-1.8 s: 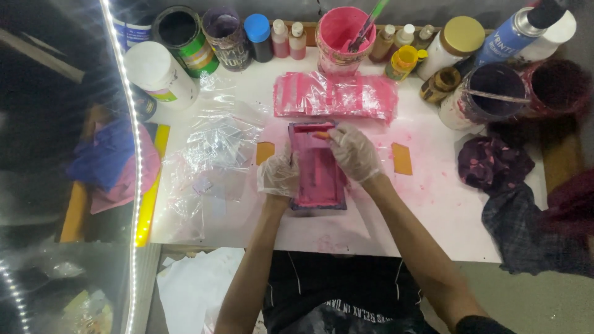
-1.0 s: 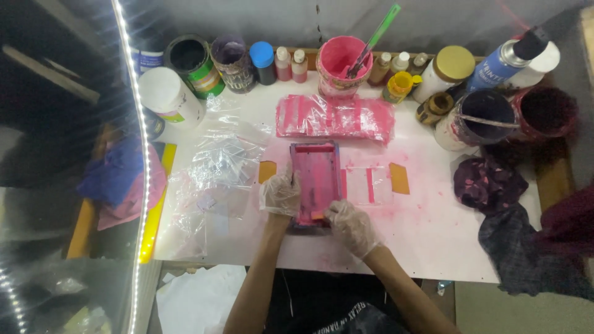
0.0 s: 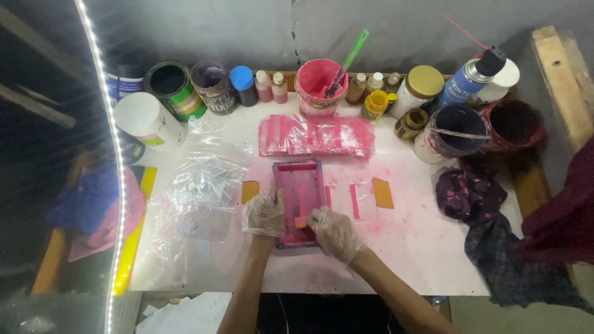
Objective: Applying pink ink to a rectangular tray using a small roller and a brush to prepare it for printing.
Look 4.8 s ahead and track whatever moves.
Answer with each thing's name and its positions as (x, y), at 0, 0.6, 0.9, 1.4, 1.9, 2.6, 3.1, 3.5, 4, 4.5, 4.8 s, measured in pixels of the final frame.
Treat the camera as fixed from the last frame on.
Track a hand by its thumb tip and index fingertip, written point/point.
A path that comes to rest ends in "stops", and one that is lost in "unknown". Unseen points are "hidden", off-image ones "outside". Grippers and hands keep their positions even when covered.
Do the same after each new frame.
small orange-handled squeegee: (305, 224) (292, 174) (298, 206) (299, 172) (302, 215) (297, 186) (300, 202) (297, 231) (296, 173) (303, 232) (300, 213)
right hand: (309, 223)/(313, 231) (295, 174)/(300, 176) (298, 207)/(304, 210) (305, 178)/(308, 178) (307, 217)/(310, 224) (296, 185)/(303, 188) (305, 199)/(309, 204) (306, 233)/(307, 236) (303, 172)/(309, 179) (306, 229)/(315, 235) (308, 212)/(312, 219)

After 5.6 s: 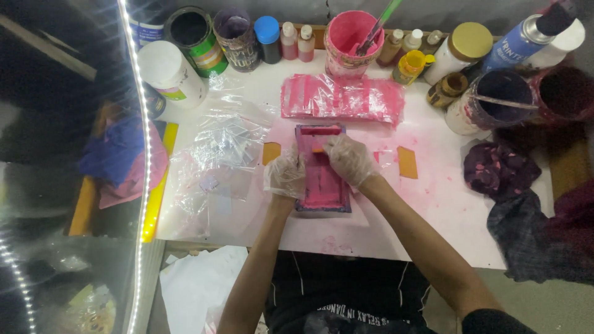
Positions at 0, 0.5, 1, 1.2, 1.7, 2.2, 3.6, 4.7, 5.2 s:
pink-inked rectangular screen frame: (322, 169) (322, 168) (323, 171) (322, 169) (320, 170) (319, 169) (270, 171) (276, 175) (305, 178)
small orange-handled squeegee: (321, 151) (325, 170) (322, 130) (326, 129) (324, 131) (322, 130) (263, 125) (269, 130) (311, 133)
clear plastic strip with pink stripes: (381, 161) (381, 161) (381, 161) (381, 161) (381, 161) (381, 161) (344, 175) (363, 174) (401, 191)
left hand: (306, 153)/(296, 166) (306, 152)/(296, 168) (306, 154)/(297, 168) (305, 155)/(297, 159) (307, 156)/(296, 148) (306, 147)/(290, 152) (252, 161)/(236, 149) (259, 164)/(245, 153) (286, 165)/(277, 147)
right hand: (320, 150)/(327, 156) (330, 171)/(332, 175) (323, 130)/(328, 123) (350, 123)/(354, 113) (425, 148)/(411, 118) (385, 153)/(387, 132) (389, 160)/(396, 157) (418, 152)/(425, 152) (423, 130)/(425, 132)

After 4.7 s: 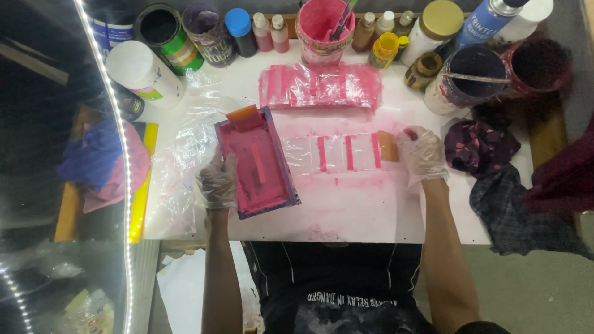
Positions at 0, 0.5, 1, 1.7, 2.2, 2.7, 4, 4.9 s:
pink-inked rectangular screen frame: (257, 163) (287, 165) (311, 154) (300, 137) (347, 112) (302, 150) (289, 156) (293, 158)
small orange-handled squeegee: (244, 118) (287, 118) (319, 114) (293, 179) (374, 77) (312, 122) (347, 110) (326, 118)
clear plastic strip with pink stripes: (336, 153) (295, 160) stops
left hand: (238, 153)/(224, 143) (266, 152)/(256, 135) (293, 142)/(288, 132) (283, 128)/(275, 125) (321, 89)/(311, 69) (286, 135)/(276, 122) (270, 147)/(260, 132) (278, 145)/(266, 144)
right hand: (400, 132)/(407, 131) (400, 108)/(402, 110) (326, 119)/(331, 114) (312, 164)/(312, 173) (372, 80)/(378, 78) (318, 125)/(321, 124) (351, 112)/(353, 109) (328, 119)/(334, 116)

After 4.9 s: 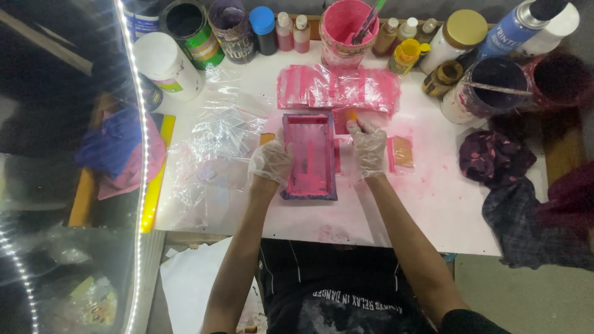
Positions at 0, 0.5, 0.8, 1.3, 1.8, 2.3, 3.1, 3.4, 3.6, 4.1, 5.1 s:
small orange-handled squeegee: (345, 120) (307, 125) (305, 129) (305, 144) (311, 180) (309, 134) (311, 183) (311, 155) (308, 132) (308, 178) (311, 167)
left hand: (296, 144)/(282, 142) (292, 145)/(282, 140) (291, 148)/(281, 141) (292, 149)/(283, 140) (290, 153)/(283, 141) (293, 150)/(289, 158) (292, 150)/(287, 156) (291, 152)/(286, 156) (292, 153)/(287, 155) (292, 153)/(287, 156) (292, 159)/(286, 157)
right hand: (347, 120)/(352, 118) (310, 127)/(315, 128) (311, 128)/(315, 131) (312, 146)/(315, 147) (316, 182)/(323, 182) (306, 140)/(310, 138) (322, 182)/(325, 185) (313, 162)/(320, 161) (311, 137)/(317, 142) (314, 176)/(319, 181) (318, 168)/(321, 172)

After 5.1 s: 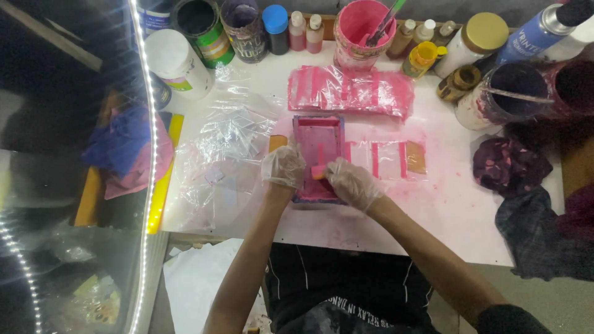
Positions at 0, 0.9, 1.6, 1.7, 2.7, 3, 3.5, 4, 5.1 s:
small orange-handled squeegee: (320, 173) (319, 151) (322, 129) (321, 127) (319, 162) (314, 129) (320, 176) (320, 165) (322, 194)
left hand: (300, 163)/(293, 159) (302, 155)/(295, 158) (301, 151)/(295, 161) (300, 152)/(294, 161) (299, 154)/(293, 155) (297, 159)/(293, 160) (302, 150)/(295, 162) (298, 153)/(292, 159) (301, 148)/(294, 153)
right hand: (328, 174)/(331, 178) (321, 155)/(328, 157) (327, 134)/(332, 137) (328, 130)/(332, 134) (322, 159)/(331, 163) (312, 134)/(317, 129) (323, 177)/(330, 179) (323, 169)/(329, 171) (325, 193)/(330, 195)

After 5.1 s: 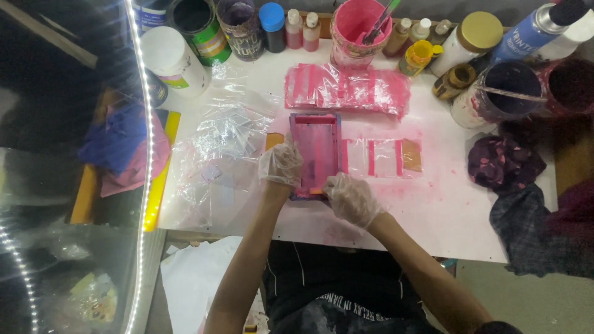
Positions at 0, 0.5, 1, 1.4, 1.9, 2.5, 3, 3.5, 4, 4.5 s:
small orange-handled squeegee: (318, 192) (316, 148) (315, 153) (319, 192) (316, 147) (314, 130) (316, 182) (313, 123) (316, 182) (316, 188)
right hand: (321, 191)/(327, 193) (314, 150)/(318, 147) (318, 152)/(324, 155) (323, 187)/(334, 191) (314, 151)/(325, 147) (315, 133)/(325, 136) (318, 177)/(326, 183) (322, 123)/(327, 129) (318, 182)/(325, 185) (325, 184)/(325, 184)

